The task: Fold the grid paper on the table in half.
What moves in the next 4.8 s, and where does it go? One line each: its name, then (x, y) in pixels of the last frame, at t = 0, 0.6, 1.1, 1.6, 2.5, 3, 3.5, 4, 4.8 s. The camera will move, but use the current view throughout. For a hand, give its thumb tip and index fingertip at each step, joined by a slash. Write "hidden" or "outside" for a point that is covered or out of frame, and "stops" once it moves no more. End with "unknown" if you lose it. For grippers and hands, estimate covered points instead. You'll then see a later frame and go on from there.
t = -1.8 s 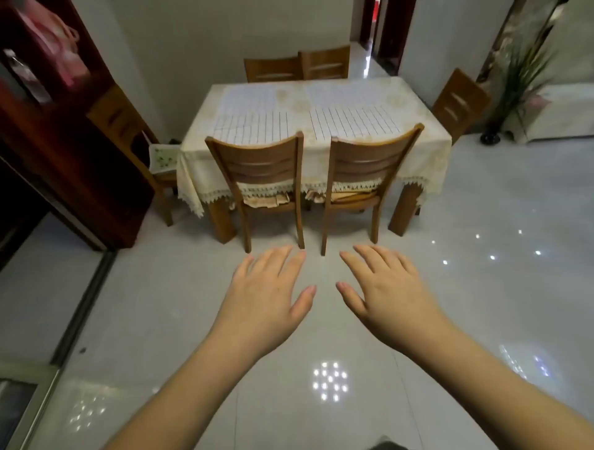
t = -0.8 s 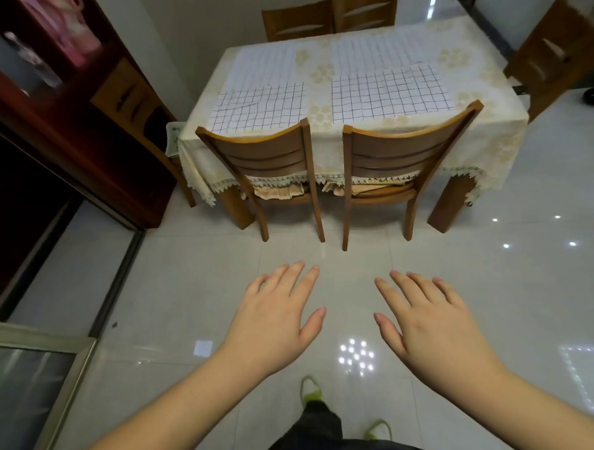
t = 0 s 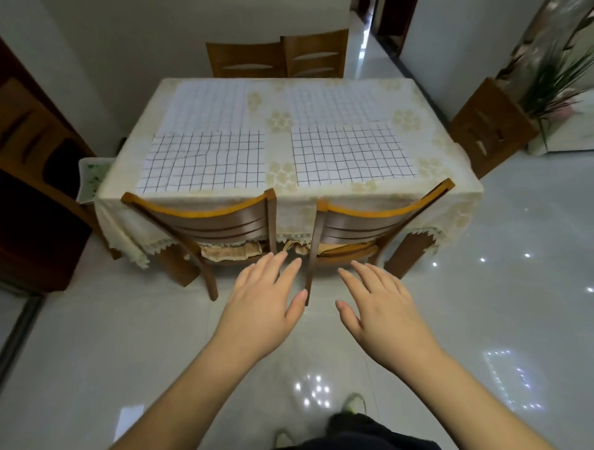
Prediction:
white grid paper sheet: (350, 152) (350, 152) (350, 152) (350, 152) (350, 152) (350, 152) (350, 152) (351, 155) (348, 103)
left hand: (304, 289)/(299, 257) (359, 171)/(344, 162) (345, 139)/(338, 133) (315, 124)/(318, 117) (337, 140)/(340, 142) (335, 130)/(337, 127) (339, 127)/(340, 126) (341, 122)/(340, 126) (334, 52)/(332, 60)
right hand: (340, 300)/(345, 278) (378, 175)/(375, 171) (362, 165)/(366, 153) (332, 131)/(343, 122) (358, 171)/(358, 176) (357, 183)/(353, 182) (361, 170)/(357, 175) (362, 177)/(360, 175) (394, 111)/(390, 112)

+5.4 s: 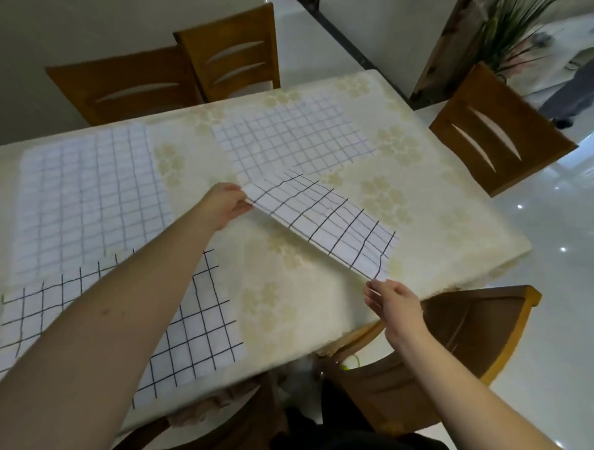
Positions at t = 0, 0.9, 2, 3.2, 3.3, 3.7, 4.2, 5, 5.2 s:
white grid paper sheet: (323, 223) (311, 243) (310, 273) (313, 261) (314, 254) (319, 209) (318, 265) stops
left hand: (246, 198)/(246, 193) (274, 261)/(276, 266) (270, 299)/(275, 303) (267, 267)/(270, 274) (264, 259)/(266, 265) (258, 206)/(261, 220) (281, 298)/(267, 294) (278, 303)/(276, 302) (279, 296)/(282, 301)
right hand: (373, 283)/(374, 285) (373, 276)/(360, 276) (345, 235)/(337, 236) (336, 214)/(335, 217) (338, 205)/(333, 208) (363, 167)/(360, 182) (373, 290)/(374, 279) (374, 284)/(365, 284) (367, 268)/(356, 267)

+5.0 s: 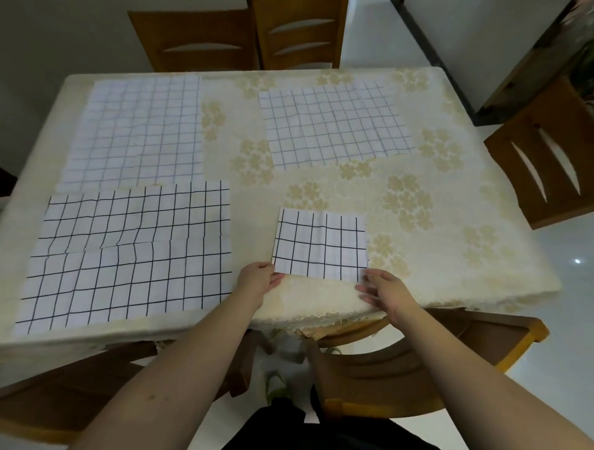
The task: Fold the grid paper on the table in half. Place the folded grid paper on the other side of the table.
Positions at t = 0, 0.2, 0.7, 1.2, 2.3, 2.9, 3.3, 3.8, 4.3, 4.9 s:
white grid paper sheet: (320, 244) (321, 244) (322, 245) (323, 247) (330, 196) (340, 254) (344, 254) (363, 283) (424, 356) outside
left hand: (273, 267)/(273, 267) (276, 260)/(278, 267) (285, 265)/(282, 274) (313, 276)/(315, 279) (292, 218)/(295, 223) (312, 265)/(301, 265) (314, 269)/(313, 266) (320, 267)/(321, 268) (372, 312)/(378, 320) outside
right hand: (371, 275)/(362, 273) (368, 257)/(358, 254) (340, 222)/(336, 213) (328, 214)/(325, 209) (368, 207)/(365, 213) (376, 255)/(382, 255) (379, 269)/(374, 252) (406, 280)/(396, 278) (486, 365)/(478, 381) outside

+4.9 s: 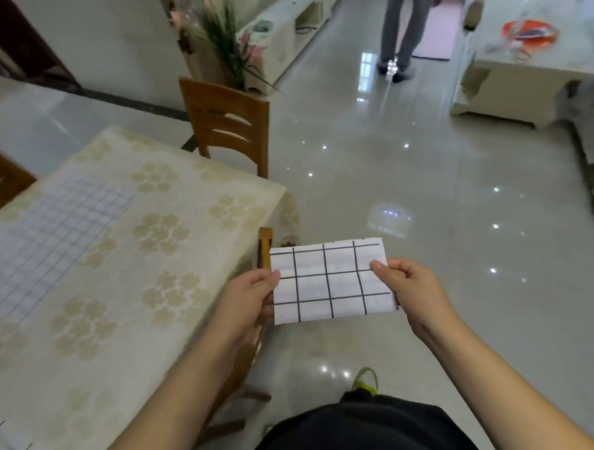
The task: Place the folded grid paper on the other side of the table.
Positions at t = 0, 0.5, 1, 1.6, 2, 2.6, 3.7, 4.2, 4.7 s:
white grid paper sheet: (331, 281) (426, 236) (406, 197) (361, 136) (364, 99) (338, 69) (267, 28) (229, 33) (188, 33)
left hand: (279, 275)/(288, 281) (378, 227)/(382, 231) (368, 188)/(370, 191) (325, 130)/(329, 133) (333, 97)/(335, 102) (309, 73)/(314, 74) (248, 35)/(251, 37) (215, 40)/(216, 43) (175, 40)/(179, 43)
right hand: (371, 263)/(372, 270) (469, 224)/(463, 228) (440, 189)/(432, 191) (388, 127)/(385, 130) (386, 89)/(385, 92) (355, 58)/(354, 62) (276, 16)/(278, 20) (235, 22)/(235, 24) (191, 22)/(191, 25)

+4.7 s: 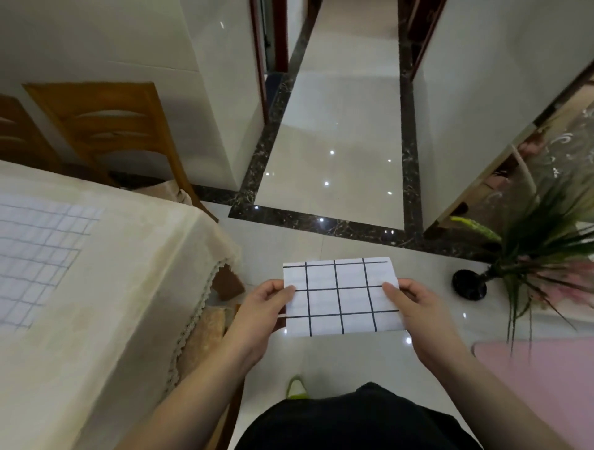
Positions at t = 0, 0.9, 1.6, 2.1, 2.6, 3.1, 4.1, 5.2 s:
white grid paper sheet: (341, 297) (292, 186) (213, 153) (178, 157) (157, 171) (152, 207) (143, 216) (146, 216)
left hand: (294, 287)/(299, 292) (258, 198)/(263, 199) (186, 168)/(186, 167) (158, 176)/(158, 175) (161, 195)/(163, 194) (169, 220)/(172, 222) (161, 230)/(170, 230) (163, 207)/(147, 238)
right hand: (386, 285)/(381, 286) (313, 165)/(311, 166) (231, 132)/(229, 135) (187, 138)/(183, 141) (146, 152)/(144, 156) (129, 190)/(128, 194) (109, 208)/(107, 210) (133, 210)/(113, 228)

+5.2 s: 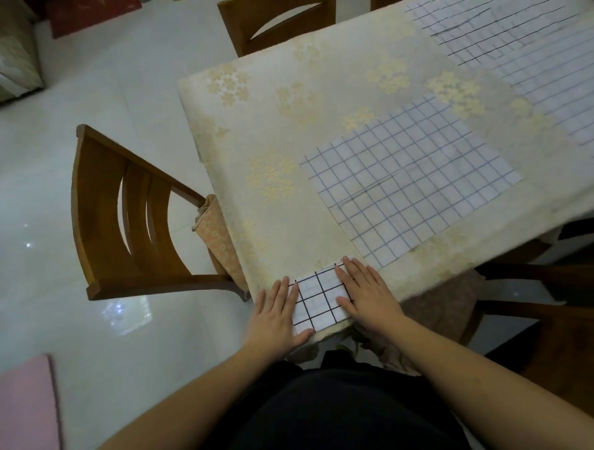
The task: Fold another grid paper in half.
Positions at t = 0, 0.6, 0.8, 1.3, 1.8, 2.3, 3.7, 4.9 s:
white grid paper sheet with faint reverse side: (409, 178) (409, 178) (409, 178) (409, 178) (409, 178) (399, 178) (365, 205) (372, 220)
left hand: (312, 324)/(293, 282) (308, 256)/(310, 235) (311, 241)/(314, 222) (325, 224)/(331, 201) (326, 227)/(330, 202) (318, 234)/(326, 216) (287, 170)/(283, 169) (356, 137)/(352, 142)
right hand: (338, 294)/(340, 264) (348, 274)/(360, 257) (346, 272)/(358, 255) (346, 255)/(353, 240) (344, 257)/(352, 240) (340, 257)/(355, 240) (417, 258)/(418, 239) (470, 197)/(464, 201)

